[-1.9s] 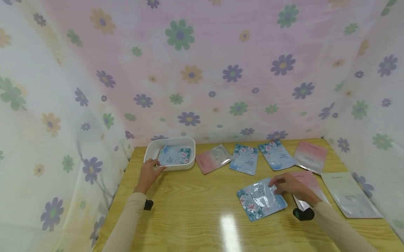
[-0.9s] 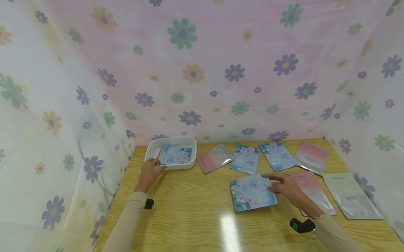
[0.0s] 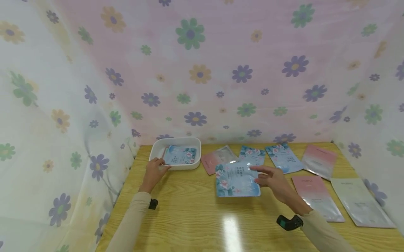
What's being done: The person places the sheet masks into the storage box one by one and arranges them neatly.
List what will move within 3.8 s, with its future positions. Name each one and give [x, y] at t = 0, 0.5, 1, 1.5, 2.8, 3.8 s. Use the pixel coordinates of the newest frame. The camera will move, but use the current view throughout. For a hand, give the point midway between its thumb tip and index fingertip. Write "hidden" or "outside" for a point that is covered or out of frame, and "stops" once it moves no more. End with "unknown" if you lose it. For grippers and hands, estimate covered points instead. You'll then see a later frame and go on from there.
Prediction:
blue floral sheet mask packet: [238, 179] [226, 173] [219, 170] [209, 161] [188, 146] [177, 154]
right hand: [256, 174] [246, 168] [239, 165] [229, 157] [204, 142] [194, 151]

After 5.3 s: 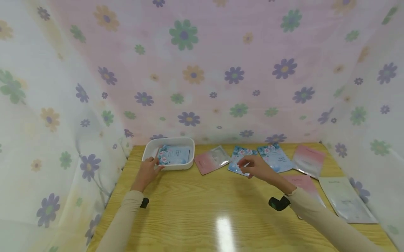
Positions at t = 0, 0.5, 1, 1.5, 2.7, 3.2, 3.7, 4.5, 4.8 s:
right hand: [243, 168] [266, 174] [287, 180] [303, 190] [327, 216] [321, 214] [324, 209] unknown

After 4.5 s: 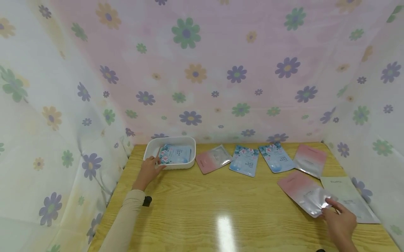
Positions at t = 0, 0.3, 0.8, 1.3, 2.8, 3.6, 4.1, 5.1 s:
pink and silver sheet mask packet: [303, 192] [303, 192] [295, 181] [271, 171] [207, 152] [179, 149] [173, 152] [173, 155]

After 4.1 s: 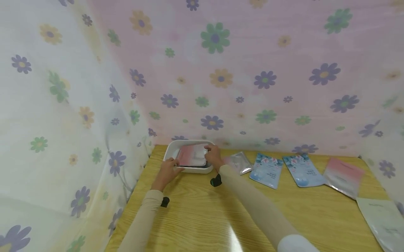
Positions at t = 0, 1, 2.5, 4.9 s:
right hand: [210, 152] [225, 160] [328, 190] outside

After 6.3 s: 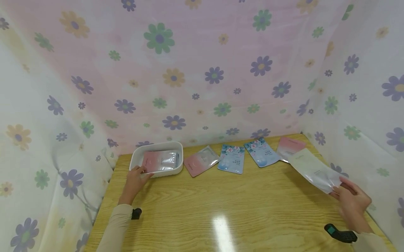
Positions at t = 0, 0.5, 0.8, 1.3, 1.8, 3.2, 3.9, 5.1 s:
pale green sheet mask packet: [315, 172] [290, 163] [274, 160] [257, 156] [243, 155] [195, 154] [178, 152] [161, 160]
right hand: [341, 182] [313, 170] [298, 165] [281, 160] [267, 156] [218, 150] [199, 147] [176, 153]

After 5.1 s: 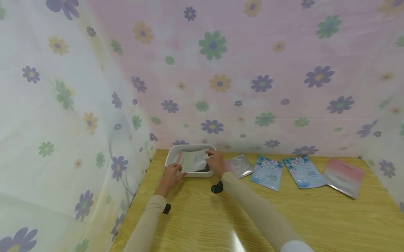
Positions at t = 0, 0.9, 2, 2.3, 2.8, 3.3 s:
right hand: [210, 156] [220, 159] [261, 158] [272, 160] [296, 167] [317, 174]

